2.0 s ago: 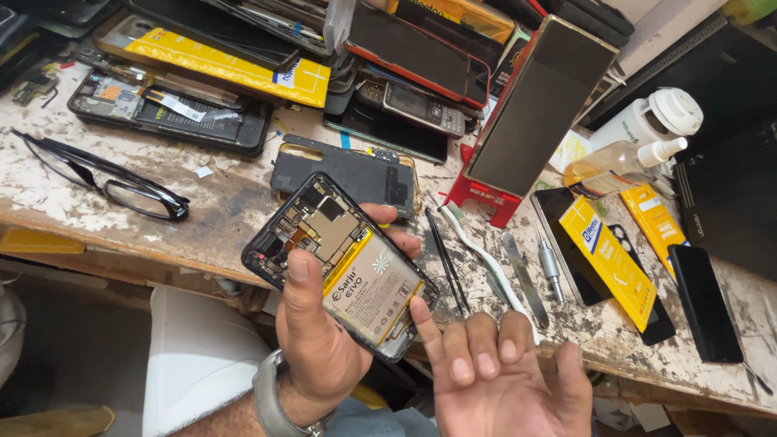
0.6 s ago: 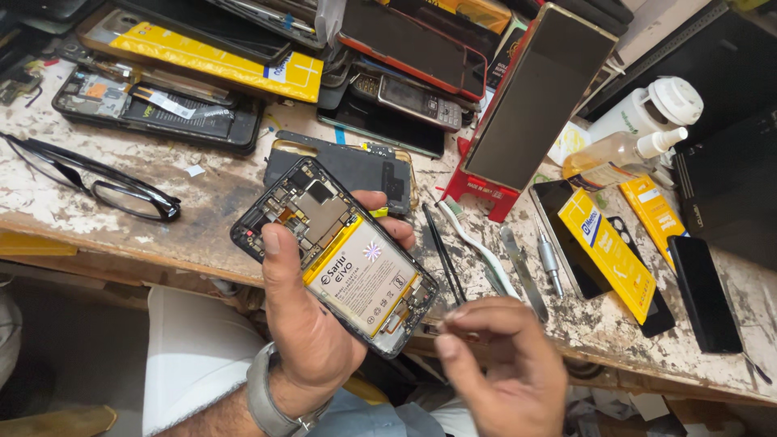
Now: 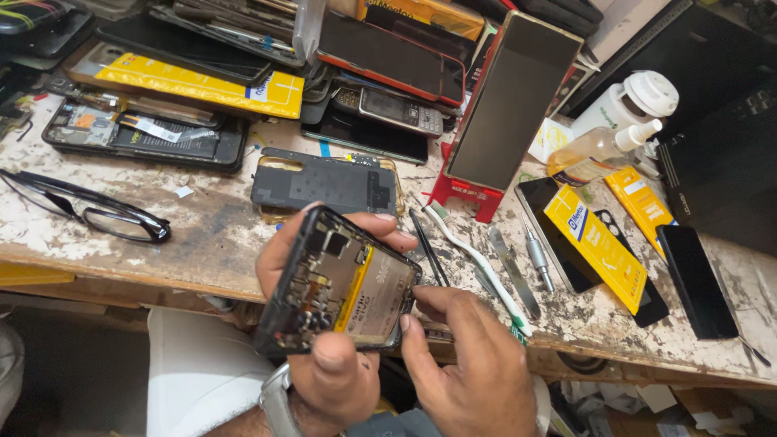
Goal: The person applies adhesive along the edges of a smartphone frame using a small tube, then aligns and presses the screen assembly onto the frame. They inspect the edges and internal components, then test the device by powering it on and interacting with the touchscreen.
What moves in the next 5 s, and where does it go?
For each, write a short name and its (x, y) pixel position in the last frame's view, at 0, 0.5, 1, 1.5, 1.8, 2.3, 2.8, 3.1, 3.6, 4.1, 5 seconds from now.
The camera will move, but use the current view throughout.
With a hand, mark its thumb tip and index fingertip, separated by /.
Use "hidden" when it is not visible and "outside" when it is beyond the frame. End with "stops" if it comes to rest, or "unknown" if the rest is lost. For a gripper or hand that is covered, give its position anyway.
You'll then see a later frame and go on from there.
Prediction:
black smartphone with exposed battery: (342, 285) (333, 270) (328, 261) (323, 257) (341, 282) (352, 283) (342, 273) (340, 272) (343, 277) (312, 262) (330, 276)
left hand: (329, 348)/(314, 212) (305, 310)/(314, 206) (272, 261)/(359, 201) (248, 271)/(351, 197) (328, 341)/(304, 203) (361, 339)/(320, 209) (334, 323)/(310, 204) (334, 321)/(307, 201) (341, 331)/(309, 204) (218, 290)/(330, 195) (252, 345)/(302, 199)
right hand: (410, 321)/(424, 293) (411, 316)/(415, 296) (420, 322)/(423, 313) (432, 317)/(454, 285) (406, 310)/(424, 279) (403, 305)/(423, 276) (401, 301)/(424, 280) (398, 295)/(421, 283) (401, 297)/(422, 289) (404, 305)/(430, 291) (383, 353)/(447, 259)

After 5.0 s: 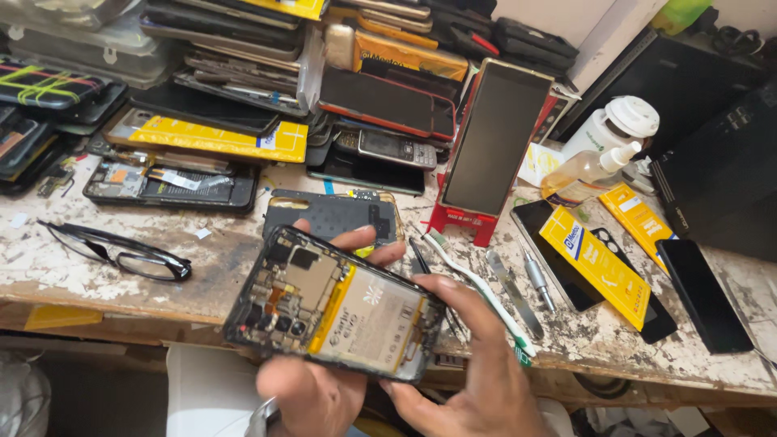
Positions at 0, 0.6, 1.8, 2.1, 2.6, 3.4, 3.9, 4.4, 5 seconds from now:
black smartphone with exposed battery: (336, 305) (386, 423) (415, 373) (417, 374) (419, 378) (415, 382) (415, 386) (414, 390) (416, 400)
small circuit board: hidden hidden (440, 305) (440, 305) (441, 307) (437, 310) (438, 318) (436, 322) (436, 332)
left hand: (264, 372)/(309, 234) (379, 337)/(438, 378) (372, 338)/(454, 345) (378, 339)/(456, 344) (381, 342)/(458, 348) (373, 348)/(455, 353) (373, 358)/(455, 360) (373, 366)/(455, 357) (377, 380)/(454, 372)
right hand: (392, 380)/(447, 284) (484, 424)/(469, 388) (463, 324)/(476, 304) (468, 328)/(474, 307) (467, 331)/(475, 316) (470, 343)/(445, 322) (469, 347)/(455, 336) (471, 353)/(451, 342) (466, 359)/(453, 372)

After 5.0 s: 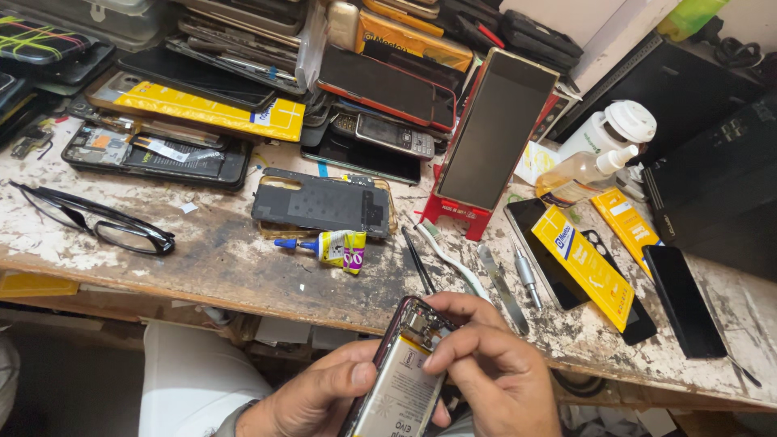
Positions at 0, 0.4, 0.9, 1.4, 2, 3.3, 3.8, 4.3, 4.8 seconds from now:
black smartphone with exposed battery: (398, 388) (397, 385) (396, 383) (397, 382) (396, 388) (401, 389) (396, 393) (380, 387) (350, 374)
small circuit board: (422, 323) (423, 319) (423, 320) (423, 317) (423, 322) (427, 326) (428, 332) (403, 335) (375, 307)
left hand: (361, 367)/(438, 363) (358, 362)/(441, 363) (351, 359)/(436, 363) (360, 350)/(437, 360) (360, 359)/(439, 369) (351, 364)/(449, 334) (348, 368)/(447, 341) (325, 366)/(399, 339) (296, 347)/(391, 327)
right hand: (450, 351)/(437, 363) (452, 352)/(437, 343) (448, 344)/(459, 319) (444, 344)/(453, 326) (450, 356)/(448, 312) (454, 349)/(447, 312) (448, 358)/(448, 322) (408, 386)/(391, 358) (433, 294)/(449, 268)

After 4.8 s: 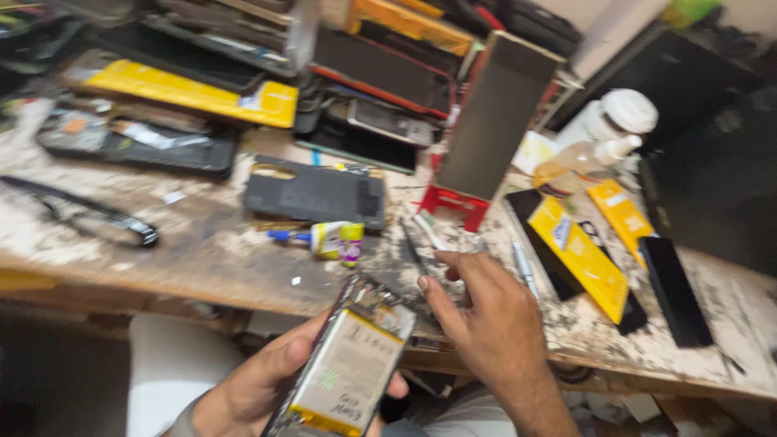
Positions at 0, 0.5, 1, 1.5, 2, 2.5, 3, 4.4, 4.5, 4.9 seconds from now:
black smartphone with exposed battery: (345, 368) (341, 360) (353, 364) (360, 366) (362, 371) (359, 370) (372, 372) (360, 362) (356, 359) (353, 362)
black tweezers: (414, 257) (463, 277) (430, 347) (416, 342) (436, 343) (471, 373) (463, 365) (490, 292) (480, 295) (464, 300)
small circuit board: (370, 300) (365, 296) (375, 300) (382, 303) (386, 310) (381, 311) (397, 314) (425, 272) stops
left hand: (290, 342)/(386, 319) (288, 332)/(395, 315) (294, 332)/(405, 336) (301, 334)/(404, 344) (312, 341)/(403, 345) (308, 341)/(407, 334) (324, 351)/(417, 324) (305, 341)/(403, 318) (301, 337)/(398, 314) (297, 349)/(400, 315)
right hand: (428, 285)/(444, 259) (474, 269)/(469, 251) (442, 381)/(452, 366) (429, 379)/(447, 373) (453, 368)/(467, 368) (531, 389)/(516, 374) (428, 325)/(444, 305) (475, 285)/(484, 272) (459, 289)/(467, 272) (450, 296)/(456, 278)

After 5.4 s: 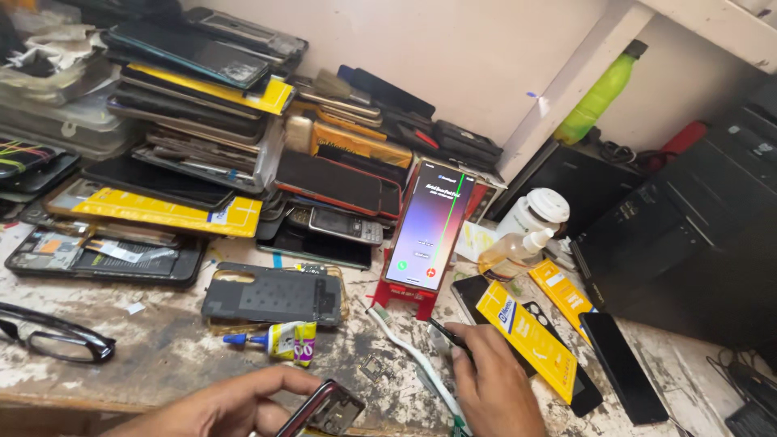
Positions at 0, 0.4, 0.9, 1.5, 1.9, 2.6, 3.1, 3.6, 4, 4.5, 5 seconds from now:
black smartphone with exposed battery: (318, 418) (347, 419) (358, 411) (380, 381) (409, 353) (376, 327) (366, 337) (364, 371) (370, 373) (366, 380) (292, 394)
black tweezers: (454, 337) (437, 339) (447, 348) stops
left hand: outside/(317, 389) outside/(336, 374) outside/(350, 349) (337, 434)/(367, 334) (367, 400)/(487, 265) (392, 408)/(384, 277) (347, 378)/(378, 293) (340, 421)/(382, 332) outside/(390, 345) outside/(390, 350) outside/(327, 354)
right hand: (457, 354)/(452, 326) (443, 350)/(441, 330) outside/(394, 349) (367, 429)/(406, 315) (385, 389)/(437, 317) (433, 330)/(405, 308) (416, 383)/(417, 354) (389, 425)/(382, 410) (386, 429)/(396, 384) outside/(369, 428) (373, 423)/(395, 364)

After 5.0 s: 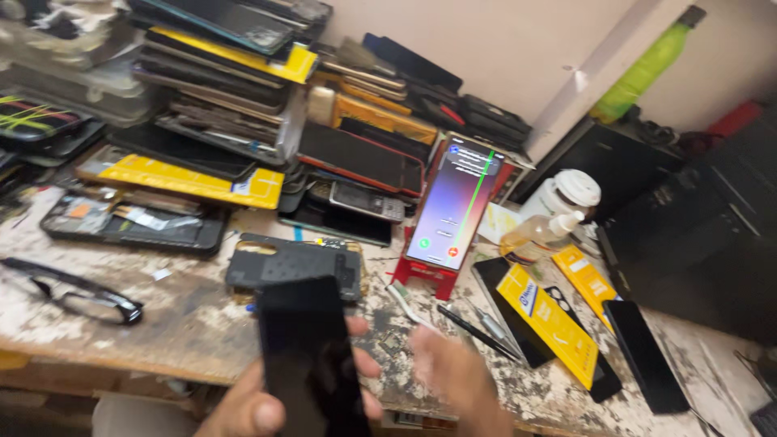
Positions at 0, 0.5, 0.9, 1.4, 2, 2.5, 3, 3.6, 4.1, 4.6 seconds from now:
black smartphone with exposed battery: (311, 364) (290, 342) (274, 341) (279, 342) (344, 347) (344, 346) (334, 358) (316, 353) (310, 346) (352, 317)
left hand: (268, 403)/(344, 328) (244, 364)/(330, 305) (291, 344)/(321, 312) (281, 336)/(332, 317) (309, 364)/(369, 284) (330, 325)/(366, 282) (332, 309)/(353, 282) (309, 294)/(333, 273) (302, 291)/(317, 269) (338, 267)/(356, 251)
right hand: (388, 397)/(413, 341) (417, 306)/(444, 255) (417, 311)/(446, 257) (420, 334)/(445, 276) (420, 403)/(397, 389) unknown

